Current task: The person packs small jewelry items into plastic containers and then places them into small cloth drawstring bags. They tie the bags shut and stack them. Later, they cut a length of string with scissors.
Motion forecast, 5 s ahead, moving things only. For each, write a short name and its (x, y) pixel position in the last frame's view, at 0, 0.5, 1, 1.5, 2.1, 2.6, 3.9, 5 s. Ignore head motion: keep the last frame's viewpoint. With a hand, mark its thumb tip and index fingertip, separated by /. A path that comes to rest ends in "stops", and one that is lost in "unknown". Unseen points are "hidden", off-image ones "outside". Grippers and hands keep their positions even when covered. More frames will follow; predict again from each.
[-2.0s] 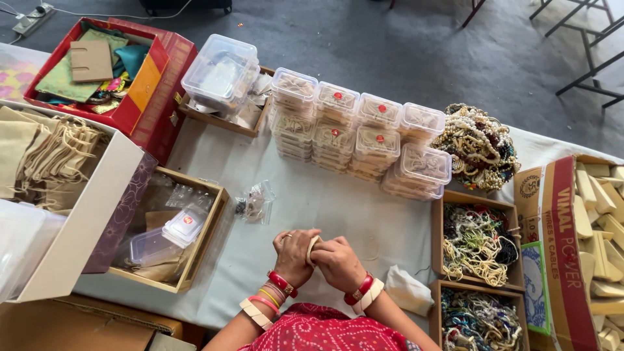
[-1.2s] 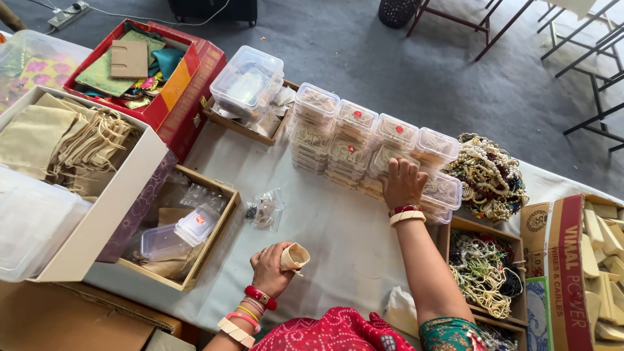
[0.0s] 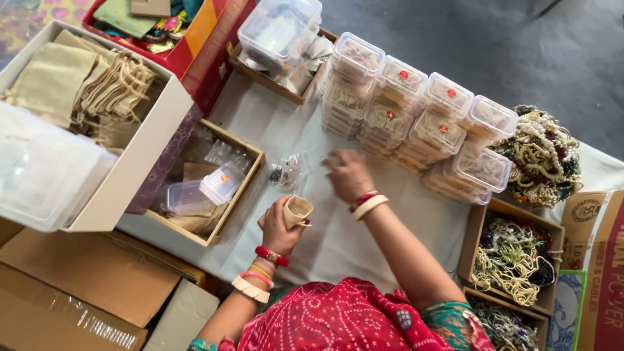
beige drawstring pouch: (296, 211) (285, 223) (305, 212) (332, 239) (328, 249) (305, 259) (354, 263) (352, 237)
small clear jewelry packet: (293, 169) (298, 182) (333, 195) (340, 234) (338, 252) hidden hidden hidden
left hand: (308, 224)/(292, 199) (296, 233)/(278, 210) (318, 225)/(298, 194) (340, 251)/(334, 217) (341, 258)/(330, 221) (341, 265)/(341, 236) (348, 263)/(353, 262) (328, 211)/(339, 216)
right hand: (330, 177)/(323, 163) (300, 184)/(304, 169) (335, 199)/(338, 192) (334, 234)/(340, 226) (342, 256)/(349, 251) (338, 271)/(338, 250) (368, 283)/(366, 273) (423, 247)/(410, 246)

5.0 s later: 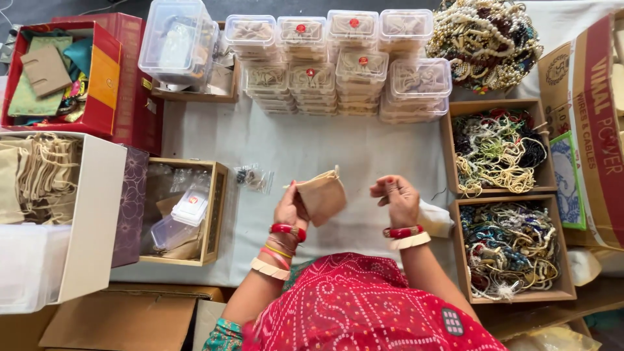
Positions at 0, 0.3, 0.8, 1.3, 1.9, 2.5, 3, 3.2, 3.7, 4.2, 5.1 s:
beige drawstring pouch: (322, 197) (327, 205) (322, 214) (314, 185) (321, 196) (261, 155) (247, 169) stops
beige drawstring pouch: hidden hidden hidden hidden hidden hidden hidden hidden hidden (141, 203) (319, 201)
left hand: (291, 183)/(304, 183) (301, 189)/(315, 190) (302, 194)/(312, 202) (275, 185)/(282, 192) (334, 206)/(328, 204) (269, 158)/(266, 157) (181, 190)/(179, 190) (169, 215)/(167, 214) (160, 207)/(163, 207) (135, 205)/(135, 203) (330, 212)/(321, 211)
right hand: (389, 177)/(379, 181) (341, 196)/(345, 184) (336, 197)/(334, 195) (382, 171)/(379, 173) (367, 192)/(365, 190) (373, 189)/(372, 183) (351, 191)/(350, 186) (347, 193)/(345, 189) (350, 197)/(348, 194) (344, 198)/(341, 195) (338, 224)/(331, 213)

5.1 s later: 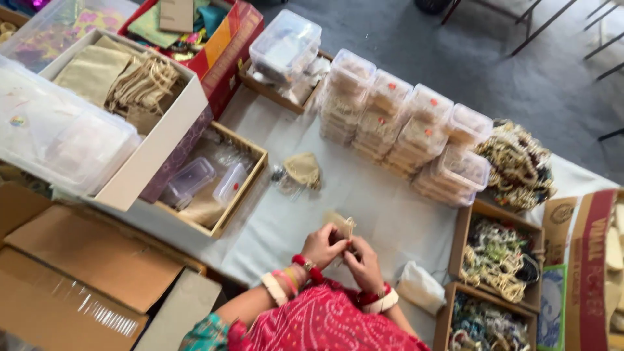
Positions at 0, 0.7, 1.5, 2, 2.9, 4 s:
beige drawstring pouch: (340, 226) (339, 246) (277, 210) (286, 207) (316, 216) (330, 235)
small clear jewelry packet: (287, 184) (287, 184) (287, 184) (311, 193) hidden hidden
left hand: (348, 240)/(338, 236) (333, 246)/(331, 247) (292, 217)/(268, 192) (297, 218)/(278, 189) (327, 224)/(307, 194) (334, 228)/(333, 216)
right hand: (347, 254)/(344, 242) (349, 245)/(342, 241) (297, 203)/(299, 187) (317, 192)/(314, 185) (316, 231)/(322, 205) (352, 231)/(351, 215)

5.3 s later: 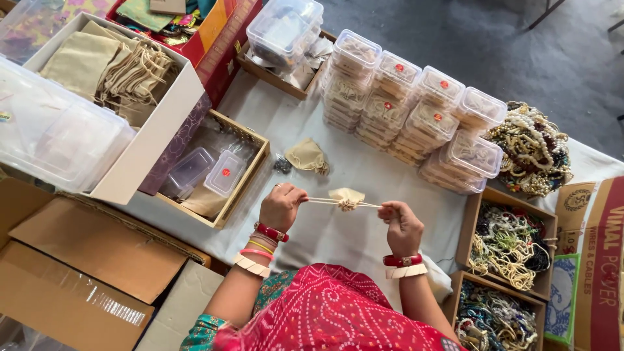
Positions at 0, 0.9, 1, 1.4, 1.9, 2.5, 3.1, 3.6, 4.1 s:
beige drawstring pouch: (307, 156) (314, 146) (315, 146) (319, 140) (327, 146) stops
beige drawstring pouch: (346, 199) (373, 134) (368, 122) (368, 124) (356, 140) (353, 157) (358, 162) stops
beige drawstring pouch: (204, 202) (204, 202) (204, 202) (204, 202) (204, 202) (204, 202) hidden hidden (221, 172)
left hand: (307, 198)/(303, 196) (320, 171)/(315, 150) (311, 166)/(314, 155) (322, 147)/(311, 146) (323, 162)/(311, 147) (275, 158)/(270, 150) (219, 185)/(201, 169) (212, 185)/(212, 182) (219, 180)/(211, 184)
right hand: (392, 207)/(386, 204) (359, 164)/(365, 149) (354, 154)/(359, 140) (350, 152)/(362, 140) (345, 170)/(353, 151) (361, 163)/(361, 163) (388, 181)/(399, 173) (364, 198)/(371, 185) (358, 207)/(361, 194)

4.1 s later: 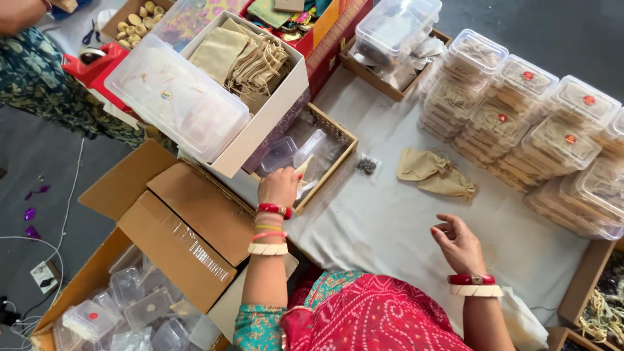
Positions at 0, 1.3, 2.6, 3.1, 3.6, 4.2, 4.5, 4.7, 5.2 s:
beige drawstring pouch: (302, 170) (416, 232) (394, 235) (408, 220) (411, 217) (380, 196) (348, 181) (351, 179) (388, 203)
packet of dark beads: (367, 166) (367, 166) (367, 166) (367, 166) (367, 166) (367, 166) (363, 161) (373, 173) (402, 207)
white plastic spoon: hidden (314, 200) (319, 199) (218, 197) hidden hidden hidden hidden hidden
left hand: (300, 176)/(292, 178) (402, 246)/(402, 241) (301, 202)/(302, 202) (219, 219)/(219, 213) (327, 198)/(324, 194) (386, 217)/(379, 188) (359, 200)/(336, 169) (360, 201)/(338, 167) (388, 221)/(384, 188)
right hand: (435, 230)/(440, 216) (407, 238)/(409, 244) (403, 251)/(417, 226) (413, 236)/(432, 213) (412, 240)/(433, 217) (400, 203)/(399, 199) (360, 187)/(351, 163) (365, 202)/(359, 187) (405, 208)/(409, 200)

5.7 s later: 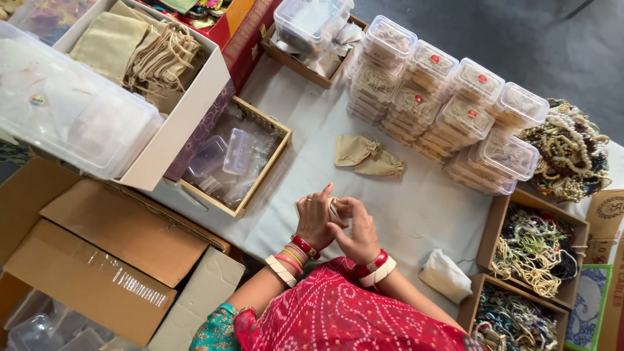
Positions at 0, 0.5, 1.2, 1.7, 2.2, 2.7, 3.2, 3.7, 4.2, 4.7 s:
beige drawstring pouch: (334, 212) (340, 239) (361, 212) (358, 231) (398, 180) (336, 138) (350, 135) stops
left hand: (347, 221)/(331, 186) (337, 218)/(348, 205) (316, 196)/(312, 205) (354, 229)/(352, 214) (337, 211)/(331, 191) (326, 205)/(319, 187) (321, 198)/(316, 183) (244, 156)/(228, 144) (226, 160)/(230, 150) (279, 158)/(276, 153)
right hand: (331, 224)/(340, 201) (361, 222)/(360, 210) (411, 211)/(401, 216) (387, 224)/(376, 220) (399, 189)/(403, 178) (347, 147)/(352, 142) (377, 200)/(371, 197) (375, 232)/(367, 231) (372, 232)/(363, 231) (369, 246)/(364, 248)

